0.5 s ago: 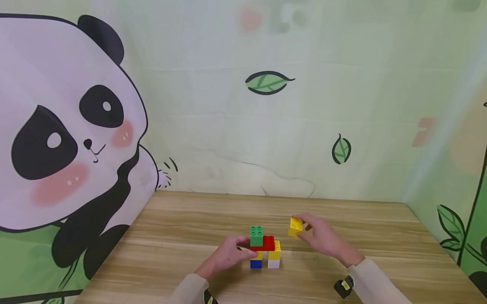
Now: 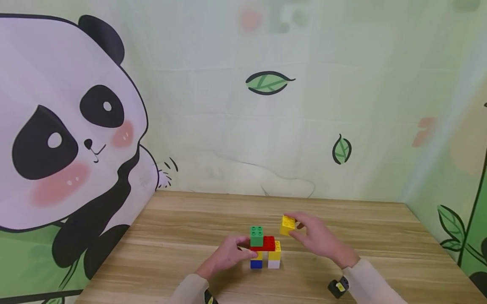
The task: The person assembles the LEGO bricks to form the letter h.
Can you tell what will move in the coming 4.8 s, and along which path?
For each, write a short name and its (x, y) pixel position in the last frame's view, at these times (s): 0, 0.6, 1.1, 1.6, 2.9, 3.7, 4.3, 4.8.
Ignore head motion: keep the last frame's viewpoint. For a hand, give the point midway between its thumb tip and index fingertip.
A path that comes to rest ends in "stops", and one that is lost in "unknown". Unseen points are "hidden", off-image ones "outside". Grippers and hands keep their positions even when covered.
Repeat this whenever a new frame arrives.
yellow square LEGO brick: (288, 225) (277, 222) (269, 222) (263, 223) (258, 224) stops
right hand: (279, 217) (270, 214) (264, 215) (257, 216) (253, 219) stops

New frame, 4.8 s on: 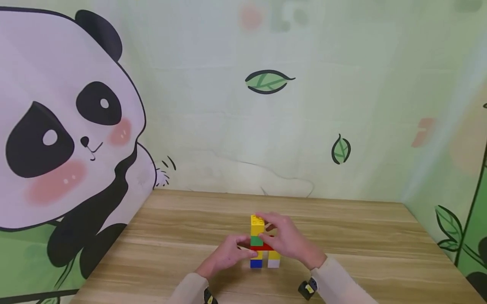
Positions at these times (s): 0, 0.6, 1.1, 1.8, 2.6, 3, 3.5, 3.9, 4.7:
yellow square LEGO brick: (257, 225) (257, 225) (257, 224) (258, 225) (260, 223) (260, 217) (261, 211) stops
right hand: (252, 219) (252, 220) (253, 219) (263, 233) (266, 238) (268, 238) (268, 234) stops

